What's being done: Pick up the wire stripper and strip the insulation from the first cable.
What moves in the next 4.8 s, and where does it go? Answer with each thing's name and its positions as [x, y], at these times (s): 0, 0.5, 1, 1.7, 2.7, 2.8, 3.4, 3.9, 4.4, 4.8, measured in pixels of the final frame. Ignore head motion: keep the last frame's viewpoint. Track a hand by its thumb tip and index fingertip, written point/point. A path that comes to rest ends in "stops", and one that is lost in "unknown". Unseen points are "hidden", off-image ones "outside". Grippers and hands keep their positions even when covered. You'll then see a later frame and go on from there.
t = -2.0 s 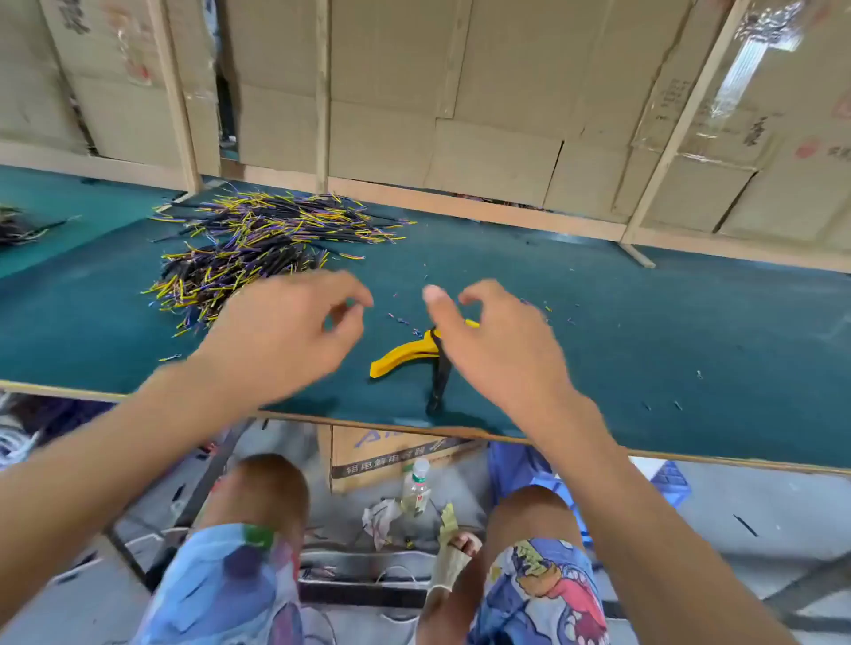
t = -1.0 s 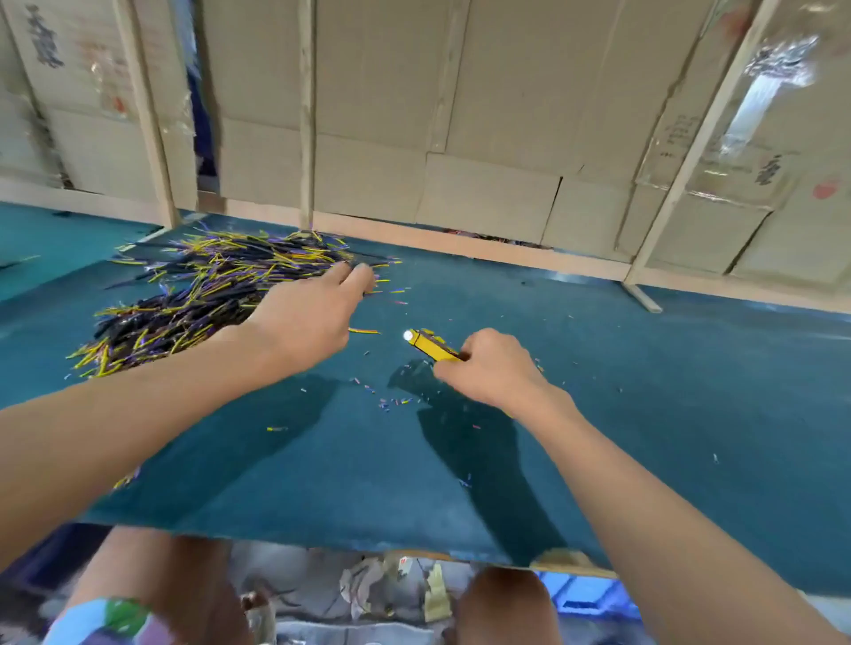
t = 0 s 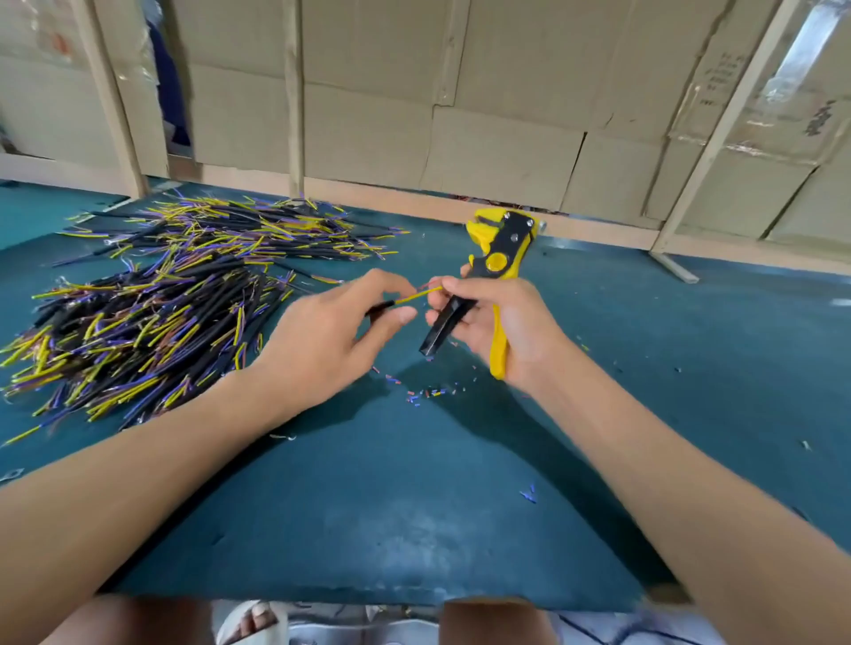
yellow and black wire stripper: [492, 275] [493, 302] [495, 300] [477, 309] [459, 309] [453, 315] [446, 319] stops
short black cable with coloured wires: [379, 310] [391, 306] [388, 303] [366, 272] [352, 270] [353, 273] [344, 254] stops
left hand: [406, 310]/[407, 291] [405, 304]/[407, 298] [409, 309]/[413, 291] [357, 279]/[380, 261] [369, 262]/[384, 254] [372, 263]/[387, 255] [351, 255]/[379, 235] [331, 264]/[381, 236] [353, 252]/[384, 232] [356, 263]/[385, 232]
right hand: [442, 288]/[460, 276] [438, 311]/[458, 298] [438, 308]/[457, 297] [454, 287]/[438, 312] [413, 328]/[401, 348] [409, 335]/[400, 356] [403, 349]/[406, 367] stops

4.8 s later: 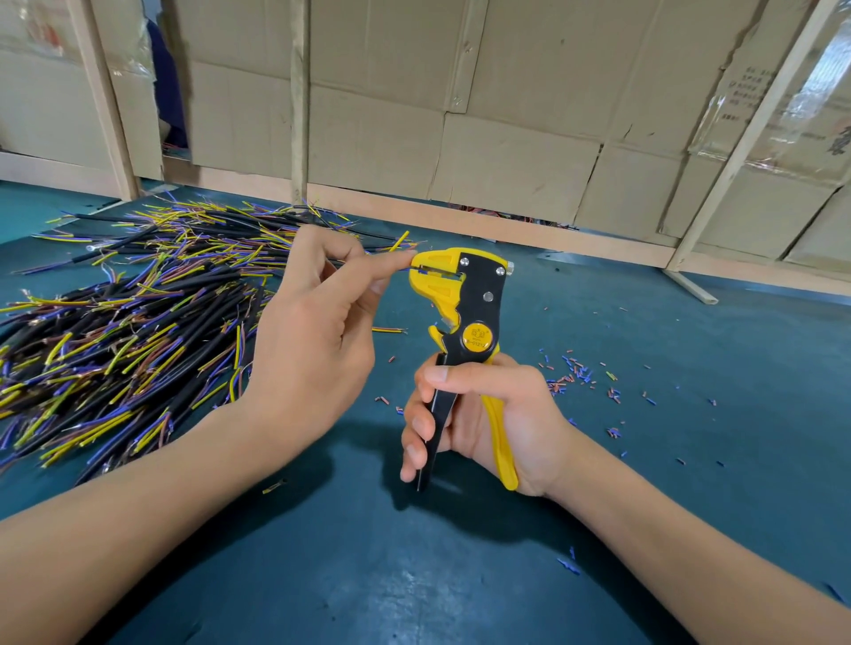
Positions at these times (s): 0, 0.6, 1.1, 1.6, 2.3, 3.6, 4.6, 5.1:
yellow and black wire stripper: [472, 346] [490, 335] [477, 342] [477, 343] [471, 342] [474, 344] [477, 344] [542, 307]
short black cable with coloured wires: [354, 267] [352, 280] [341, 281] [343, 283] [340, 281] [337, 285] [336, 286] [338, 270]
left hand: [368, 278]/[403, 245] [370, 266]/[399, 244] [363, 256]/[393, 254] [364, 257]/[393, 259] [361, 251]/[393, 248] [366, 254]/[400, 247] [371, 253]/[401, 246] [358, 263]/[385, 227]
right hand: [418, 383]/[429, 404] [443, 355]/[430, 377] [430, 373]/[419, 392] [430, 376]/[420, 394] [426, 382]/[420, 397] [426, 384]/[422, 400] [433, 392]/[437, 402] [489, 316]/[476, 326]

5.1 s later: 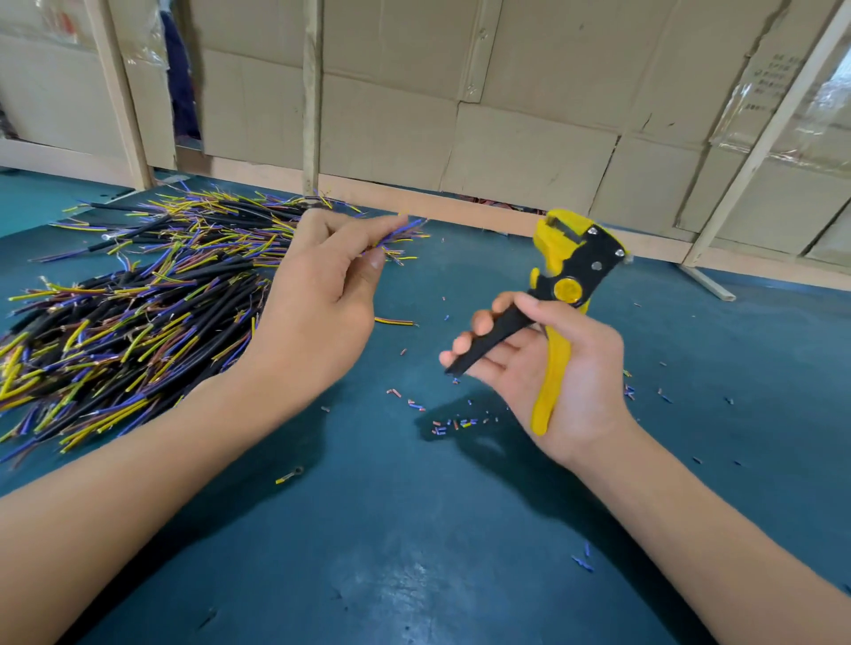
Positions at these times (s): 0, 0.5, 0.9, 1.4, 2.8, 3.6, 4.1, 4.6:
yellow and black wire stripper: [561, 299] [636, 290] [506, 329] [567, 296] [611, 289] [582, 296] [556, 317] [557, 315]
short black cable with coloured wires: [356, 258] [541, 397] stops
short black cable with coloured wires: hidden hidden [415, 286] [433, 291] [453, 293] [423, 255] [402, 251] [403, 252]
left hand: [373, 252]/[401, 216] [393, 316]/[397, 292] [403, 289]/[409, 280] [423, 295]/[457, 275] [482, 283]/[490, 269] [442, 236]/[450, 230] [440, 214]/[452, 203] [443, 209]/[462, 193]
right hand: [507, 308]/[493, 318] [582, 301]/[582, 306] [502, 368]/[529, 353] [552, 321]/[572, 328] [517, 312]/[540, 298] [510, 321]/[512, 331] [492, 358]/[500, 369] [496, 355]/[498, 366]

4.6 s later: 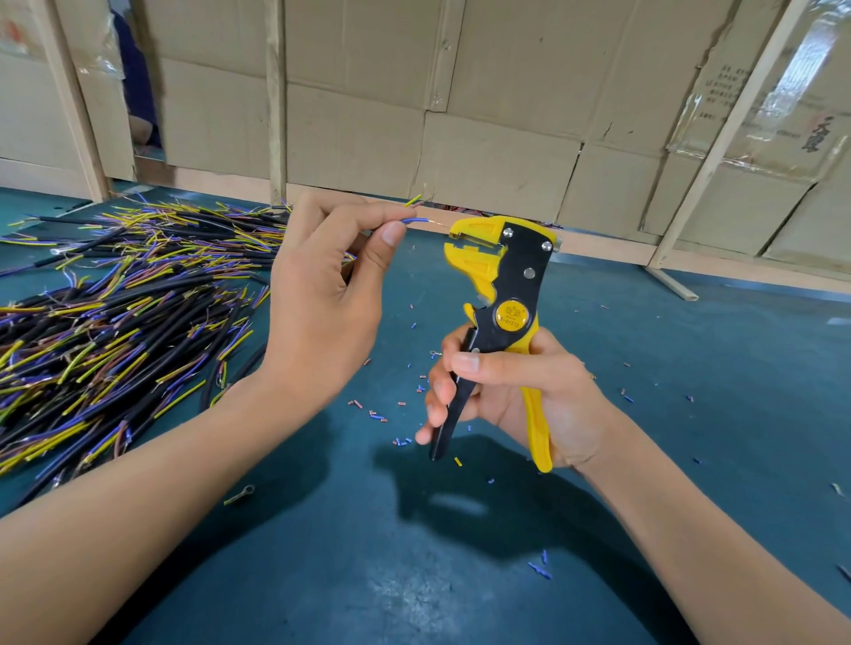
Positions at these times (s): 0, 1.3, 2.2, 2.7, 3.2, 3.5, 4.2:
yellow and black wire stripper: [507, 323] [507, 331] [528, 321] [548, 306] [510, 349] [511, 324] [546, 293]
short black cable with coloured wires: [351, 263] [367, 281] [368, 275] [367, 278] [370, 302] [362, 289] [373, 302]
left hand: [390, 219]/[408, 203] [414, 242]/[430, 223] [407, 270]/[441, 264] [416, 261]/[445, 218] [419, 293]/[420, 287] [414, 270]/[418, 288] [427, 289]/[433, 286]
right hand: [448, 365]/[449, 375] [441, 378]/[457, 393] [477, 373]/[520, 384] [487, 332]/[488, 353] [481, 344]/[453, 366] [471, 350]/[449, 369] [487, 294]/[465, 308]

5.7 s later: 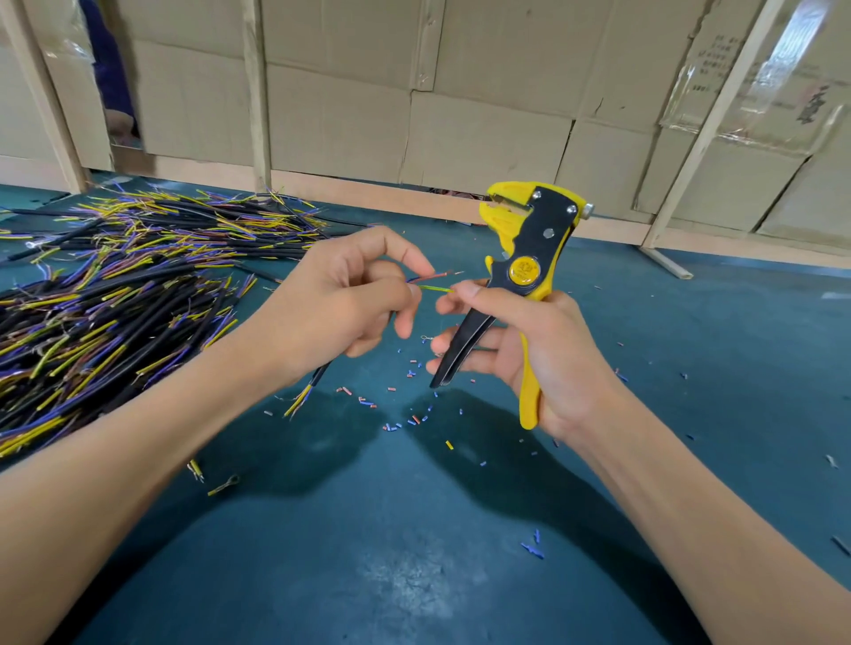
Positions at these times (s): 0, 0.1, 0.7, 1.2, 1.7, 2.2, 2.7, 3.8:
yellow and black wire stripper: [521, 281] [521, 279] [483, 299] [477, 310] [489, 309] [504, 304] [524, 298] [561, 319]
short black cable with coloured wires: [348, 335] [348, 336] [366, 274] [359, 254] [364, 250] [367, 254] [361, 265] [357, 274]
left hand: [415, 296]/[426, 282] [415, 293]/[425, 284] [392, 239]/[380, 246] [375, 222]/[378, 227] [381, 220]/[391, 218] [374, 227]/[396, 231] [396, 247]/[412, 269] [431, 290]/[440, 305]
right hand: [456, 296]/[454, 304] [458, 289]/[452, 300] [425, 323]/[402, 320] [422, 342]/[393, 359] [429, 348]/[436, 365] [456, 348]/[473, 375] [501, 352]/[513, 362] [550, 386]/[565, 380]

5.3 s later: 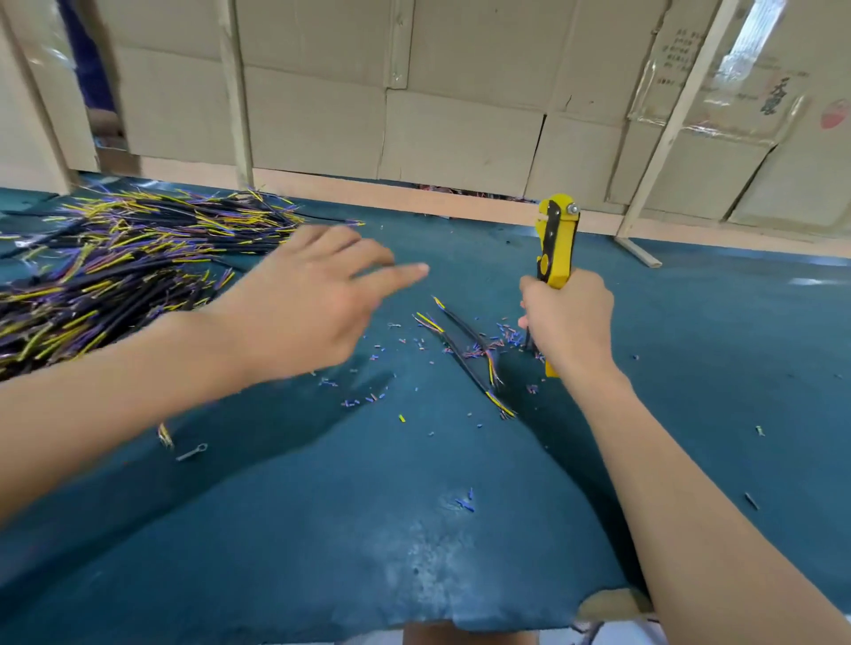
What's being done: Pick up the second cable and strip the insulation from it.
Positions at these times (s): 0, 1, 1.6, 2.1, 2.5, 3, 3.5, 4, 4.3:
yellow and black wire stripper: [552, 273] [494, 263] [460, 268] [497, 261] [496, 261] [427, 290] stops
short black cable with coloured wires: hidden [293, 257] [337, 303] [346, 287] [338, 252] [281, 245] [286, 248] [274, 247] [254, 253]
left hand: [354, 300]/[405, 267] [277, 256]/[300, 250] [330, 309]/[362, 264] [324, 303]/[321, 294] [327, 290]/[326, 310] [324, 296]/[331, 269] [331, 307]/[344, 267] [327, 292]/[347, 300] [328, 286]/[352, 313]
right hand: [533, 286]/[537, 306] [459, 257]/[456, 280] [396, 287]/[401, 277] [439, 264]/[447, 270] [443, 251]/[443, 271] [370, 312]/[382, 315] [362, 331]/[374, 320] [361, 323]/[372, 311] [367, 324]/[377, 311]

